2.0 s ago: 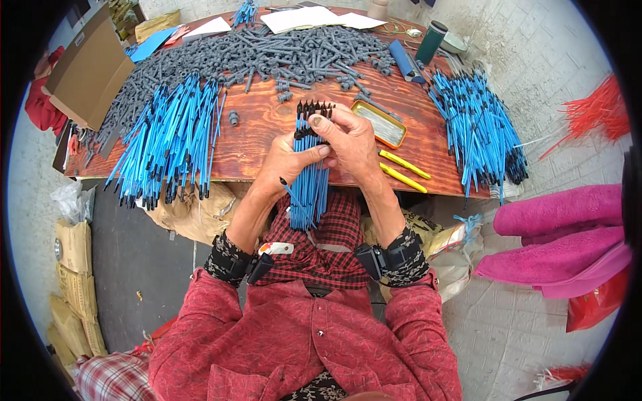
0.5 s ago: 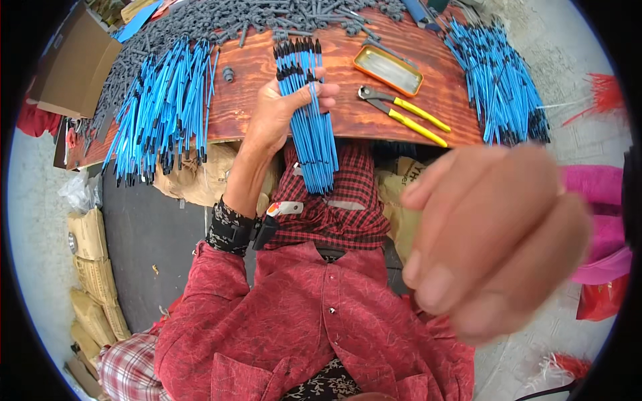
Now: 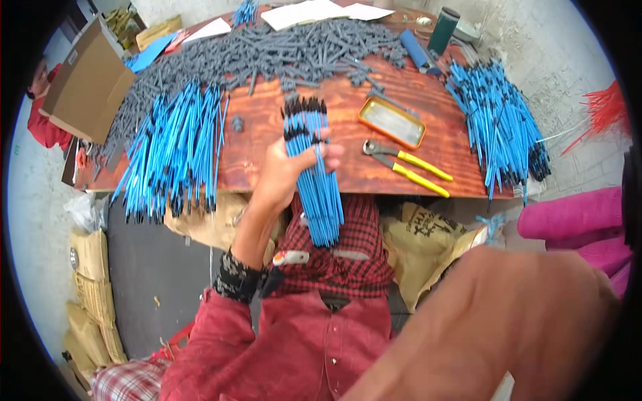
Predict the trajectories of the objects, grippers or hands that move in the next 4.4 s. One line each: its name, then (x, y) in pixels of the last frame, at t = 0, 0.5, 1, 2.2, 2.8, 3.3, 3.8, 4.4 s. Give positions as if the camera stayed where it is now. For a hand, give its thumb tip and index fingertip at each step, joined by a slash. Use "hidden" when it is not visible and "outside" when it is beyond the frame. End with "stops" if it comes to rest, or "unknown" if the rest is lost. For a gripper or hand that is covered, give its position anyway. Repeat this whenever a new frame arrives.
left hand: (320, 150)/(320, 134) (319, 153)/(320, 140) (318, 149)/(320, 136) (316, 150)/(318, 136) (317, 148)/(316, 135) (309, 144)/(310, 131) (313, 134)/(311, 122) (314, 145)/(315, 130)
right hand: (452, 399)/outside (465, 395)/(455, 398) outside outside outside outside outside outside

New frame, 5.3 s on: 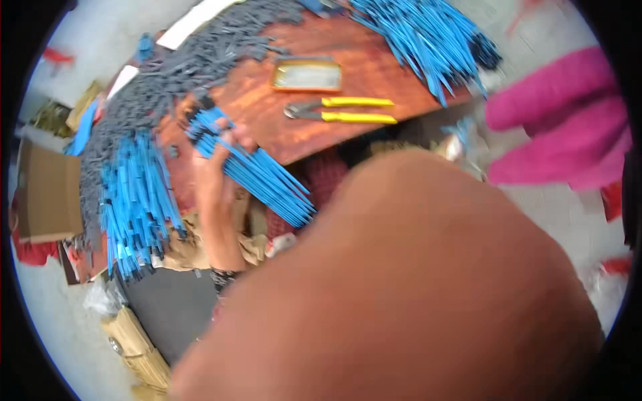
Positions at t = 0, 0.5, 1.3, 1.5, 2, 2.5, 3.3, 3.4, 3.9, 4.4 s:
bundle of blue ribs with black tips: (249, 165) (204, 135) (242, 166) (247, 164) (249, 154) (242, 163) (251, 169) (243, 174) (234, 161) (235, 162)
left hand: (225, 138)/(224, 125) (230, 138)/(233, 126) (230, 133)/(229, 119) (231, 133)/(229, 118) (246, 134)/(244, 117) (246, 143)/(246, 127) (253, 147)/(254, 144) (244, 152)/(240, 140) (219, 140)/(220, 128) (229, 140)/(232, 126)
right hand: outside (273, 334)/(262, 325) (439, 328)/(452, 351) (479, 358)/(495, 366) (405, 182)/(404, 168) (228, 119)/(221, 89) (219, 132)/(211, 122) (208, 141)/(198, 132) (342, 67)/(337, 60) (304, 75)/(308, 72)

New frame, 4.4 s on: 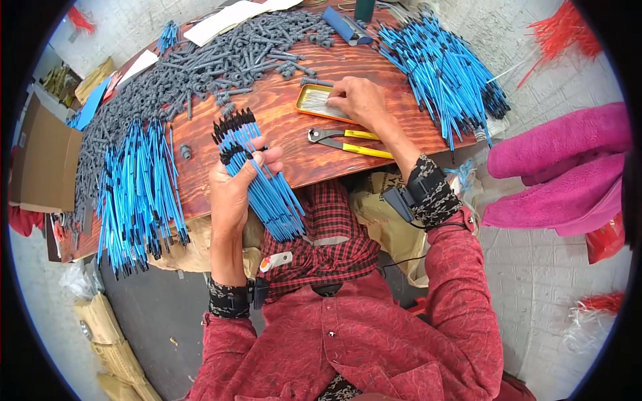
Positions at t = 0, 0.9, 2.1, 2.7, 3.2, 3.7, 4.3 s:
bundle of blue ribs with black tips: (259, 177) (261, 179) (268, 186) (276, 191) stops
thin metal wire: hidden (324, 92) (270, 132) (275, 152) (277, 152) (277, 151) (284, 151)
left hand: (258, 155)/(260, 140) (267, 154)/(267, 139) (278, 169)/(280, 156) (287, 180)/(290, 167) (288, 180)/(291, 168) stops
right hand: (331, 102)/(335, 99) (334, 91)/(336, 88) (292, 132)/(273, 128) (301, 154)/(284, 147) (298, 155)/(287, 148) (295, 152)/(283, 146) (291, 153)/(281, 147)

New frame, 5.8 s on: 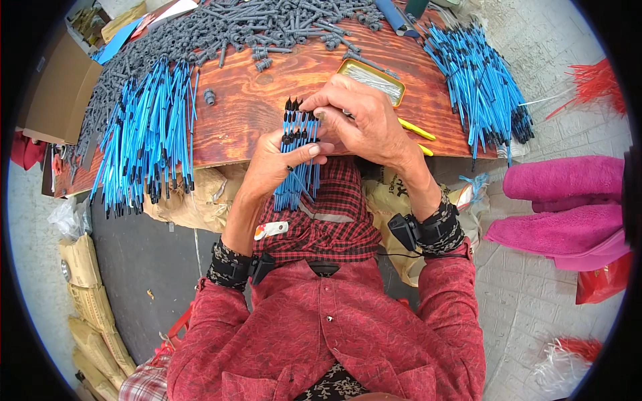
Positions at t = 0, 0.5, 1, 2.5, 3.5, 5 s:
thin metal wire: (319, 112) (318, 111) (317, 111) (309, 114) (298, 131) (297, 138)
left hand: (317, 145)/(322, 131) (318, 147)/(322, 134) (319, 145)/(323, 134) (319, 148)/(321, 140) (306, 153)/(311, 140) (314, 157)/(321, 147)
right hand: (322, 112)/(314, 106) (317, 112)/(313, 107) (319, 109)/(315, 105) (312, 114)/(306, 104) (342, 125)/(334, 120) (370, 83)/(375, 81)

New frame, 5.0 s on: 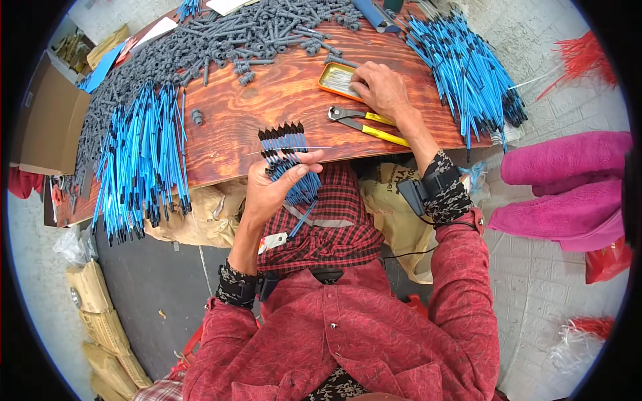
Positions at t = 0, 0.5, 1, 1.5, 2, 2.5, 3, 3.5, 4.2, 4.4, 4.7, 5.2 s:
thin metal wire: hidden (351, 72) (303, 119) (301, 119) (301, 124) (293, 125) (292, 126) (286, 128) hidden hidden hidden hidden
right hand: (356, 84)/(360, 82) (363, 74)/(362, 72) (333, 126)/(315, 116) (334, 125)/(316, 116) (323, 130)/(312, 116) (321, 132)/(303, 119) (318, 129)/(303, 122) (313, 136)/(297, 121) (310, 145)/(293, 124) (311, 142)/(296, 123) (315, 139)/(297, 125) (310, 139)/(290, 127)

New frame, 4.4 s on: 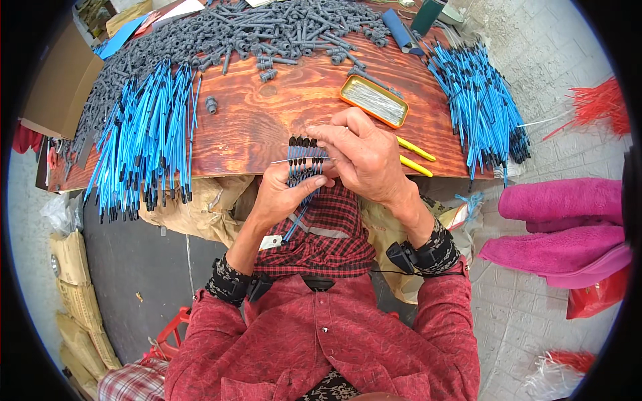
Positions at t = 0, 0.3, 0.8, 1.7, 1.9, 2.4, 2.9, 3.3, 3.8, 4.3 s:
thin metal wire: (306, 158) (305, 159) (305, 162) (309, 164) (308, 163) (307, 163) (305, 162) (307, 162) (304, 159) (287, 158)
left hand: (324, 180)/(332, 167) (324, 179)/(329, 165) (325, 181)/(329, 171) (327, 181)/(331, 172) (326, 181)/(331, 171) (325, 180)/(330, 169) (326, 182)/(330, 171) (326, 181)/(329, 171) (322, 181)/(327, 172) (316, 182)/(319, 176)
right hand: (328, 152)/(318, 131) (333, 150)/(319, 133) (328, 149)/(311, 134) (332, 151)/(314, 134) (332, 150)/(313, 133) (332, 150)/(314, 131) (329, 150)/(315, 134) (330, 147)/(320, 133) (316, 144)/(309, 131) (305, 145)/(300, 129)

